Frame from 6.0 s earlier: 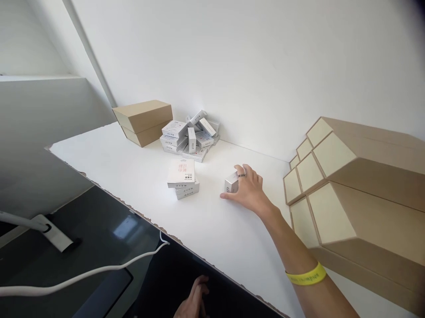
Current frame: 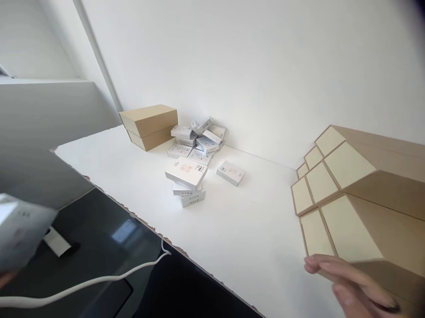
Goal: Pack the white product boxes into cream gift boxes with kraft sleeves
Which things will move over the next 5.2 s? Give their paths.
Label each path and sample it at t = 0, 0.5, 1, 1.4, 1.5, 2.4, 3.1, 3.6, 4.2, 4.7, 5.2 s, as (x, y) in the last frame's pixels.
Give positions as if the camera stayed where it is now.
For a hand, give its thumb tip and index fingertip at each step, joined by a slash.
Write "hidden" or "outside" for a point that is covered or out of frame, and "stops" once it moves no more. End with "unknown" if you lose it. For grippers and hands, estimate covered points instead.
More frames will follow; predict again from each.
bunch of three white product boxes: hidden hidden outside (275, 261) (278, 253) (278, 253) (275, 261) (280, 262) (278, 261) (290, 273) (276, 266)

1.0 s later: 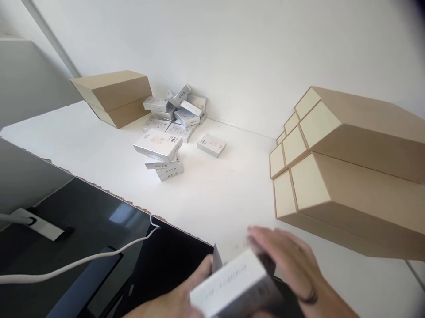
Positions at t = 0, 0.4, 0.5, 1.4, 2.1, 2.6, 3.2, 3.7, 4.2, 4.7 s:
bunch of three white product boxes: (236, 281) (236, 211) (243, 205) (244, 207) (241, 213) (244, 213) (243, 212) (250, 219) (243, 217) (242, 210)
left hand: outside/(237, 265) (237, 234)/(226, 191) (246, 233)/(226, 188) (232, 213)/(222, 203) (232, 221)/(221, 193) (211, 203)/(225, 184) (229, 227)/(224, 193) (240, 229)/(226, 196) (238, 241)/(231, 199) (245, 234)/(223, 199)
right hand: (259, 283)/(264, 226) (250, 256)/(275, 206) (234, 239)/(261, 202) (239, 229)/(258, 194) (245, 222)/(260, 197) (279, 210)/(264, 195) (274, 208)/(259, 193) (265, 215)/(258, 188) (232, 230)/(256, 214) (229, 219)/(251, 202)

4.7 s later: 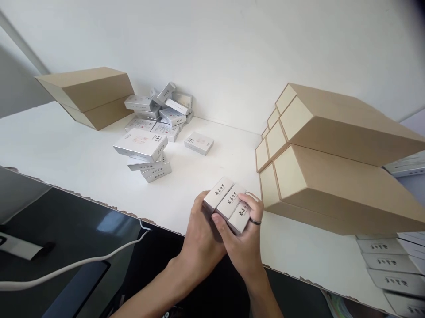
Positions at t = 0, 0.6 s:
bunch of three white product boxes: (229, 204) (217, 196)
left hand: (233, 226)/(212, 195) (228, 210)/(198, 186)
right hand: (217, 214)/(238, 195) (214, 226)/(238, 192)

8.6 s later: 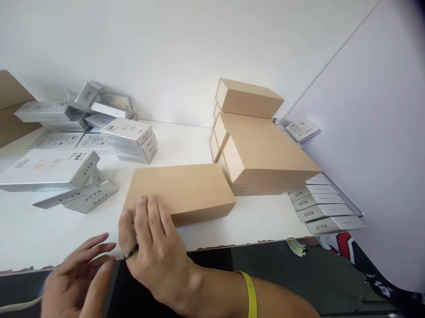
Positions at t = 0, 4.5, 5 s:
cream gift box with kraft cover: (181, 193) (191, 184) (184, 179)
left hand: (113, 252)/(107, 247) (151, 235)/(149, 211) (157, 236)/(153, 212)

